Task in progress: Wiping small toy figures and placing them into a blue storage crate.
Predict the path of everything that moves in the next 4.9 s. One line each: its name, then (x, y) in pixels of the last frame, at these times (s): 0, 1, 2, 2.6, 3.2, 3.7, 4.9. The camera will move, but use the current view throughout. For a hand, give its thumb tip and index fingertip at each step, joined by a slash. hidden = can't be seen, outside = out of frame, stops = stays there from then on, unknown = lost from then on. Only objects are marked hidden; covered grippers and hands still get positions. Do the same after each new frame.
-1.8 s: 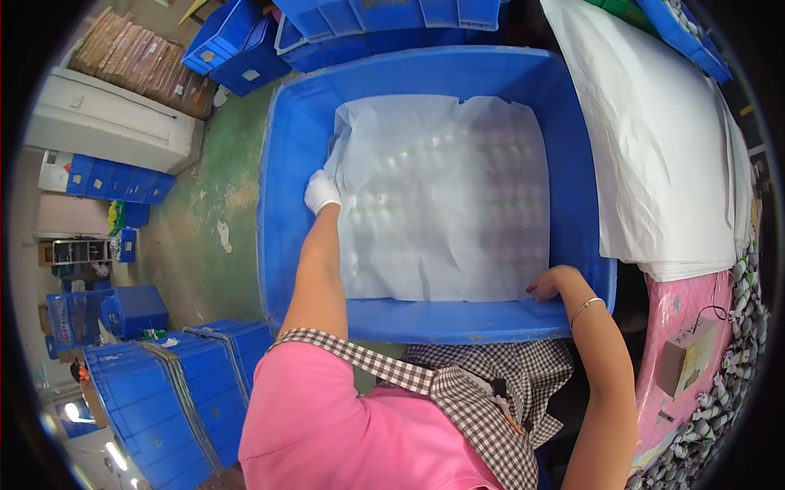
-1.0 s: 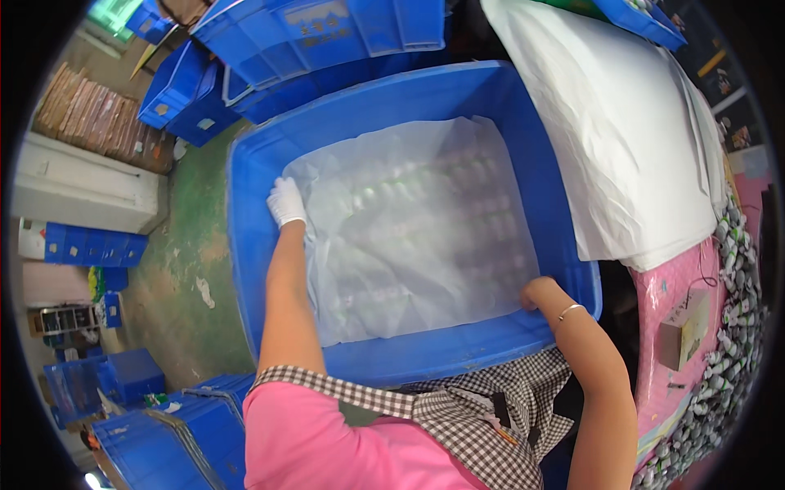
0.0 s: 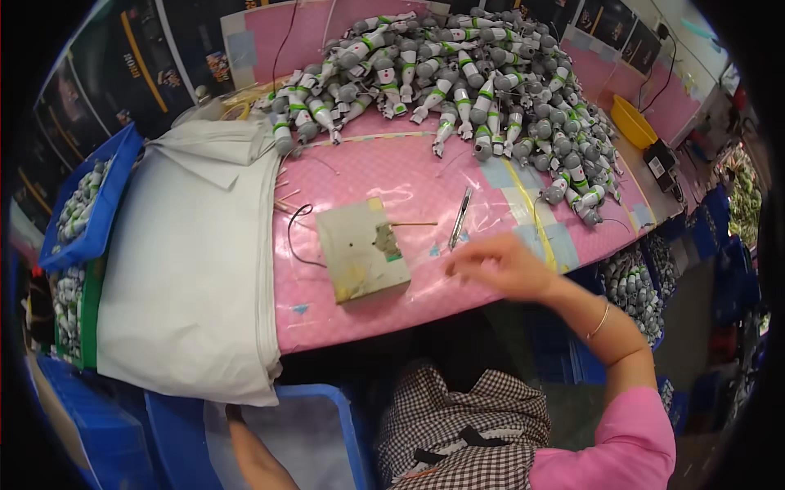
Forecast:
grey, white and green toy figure part: hidden (408, 272) (390, 333) (425, 354) (389, 309) (386, 313) hidden
left hand: (214, 368)/(209, 369) (385, 244)/(386, 227) (353, 319)/(379, 299) (412, 330)/(430, 326) (376, 275)/(391, 275) (369, 290)/(385, 286) (336, 398)/(330, 391)
right hand: (459, 272)/(449, 267) (476, 312)/(464, 294) (461, 355)/(433, 341) (425, 237)/(411, 243) (399, 229)/(404, 246) (406, 222)/(407, 227) (471, 137)/(468, 128)

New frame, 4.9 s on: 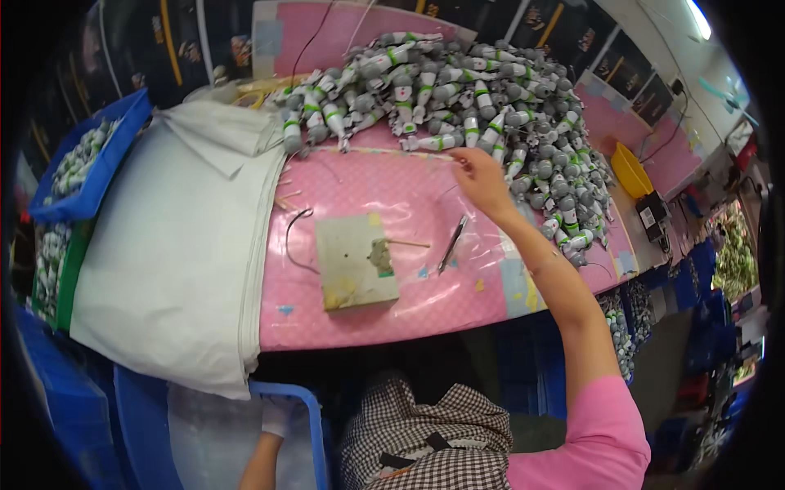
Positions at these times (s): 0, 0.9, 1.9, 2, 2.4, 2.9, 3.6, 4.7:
grey, white and green toy figure part: (434, 143) (467, 278) (365, 357) (363, 356) (365, 371) (385, 375) (356, 314) (293, 369)
left hand: (299, 403)/(294, 396) (301, 381)/(303, 349) (321, 317)/(365, 306) (317, 319)/(363, 308) (329, 337)/(370, 324) (355, 335)/(411, 340) (369, 297)/(364, 290) (284, 363)/(295, 361)
right hand: (462, 167)/(460, 158) (470, 308)/(476, 311) (409, 425)/(385, 404) (406, 423)/(383, 403) (417, 291)/(398, 290) (404, 265)/(391, 265) (387, 256)/(384, 253) (396, 254)/(386, 231)

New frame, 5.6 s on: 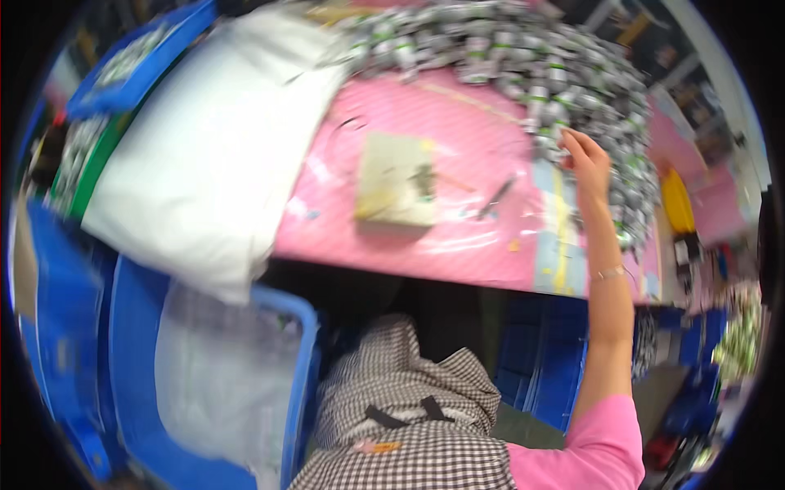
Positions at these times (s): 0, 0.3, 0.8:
left hand: (278, 444)/(272, 430) (259, 441)/(257, 437) (238, 261)/(224, 240)
right hand: (589, 143)/(584, 136) (599, 129)/(602, 121) (602, 129)/(612, 106)

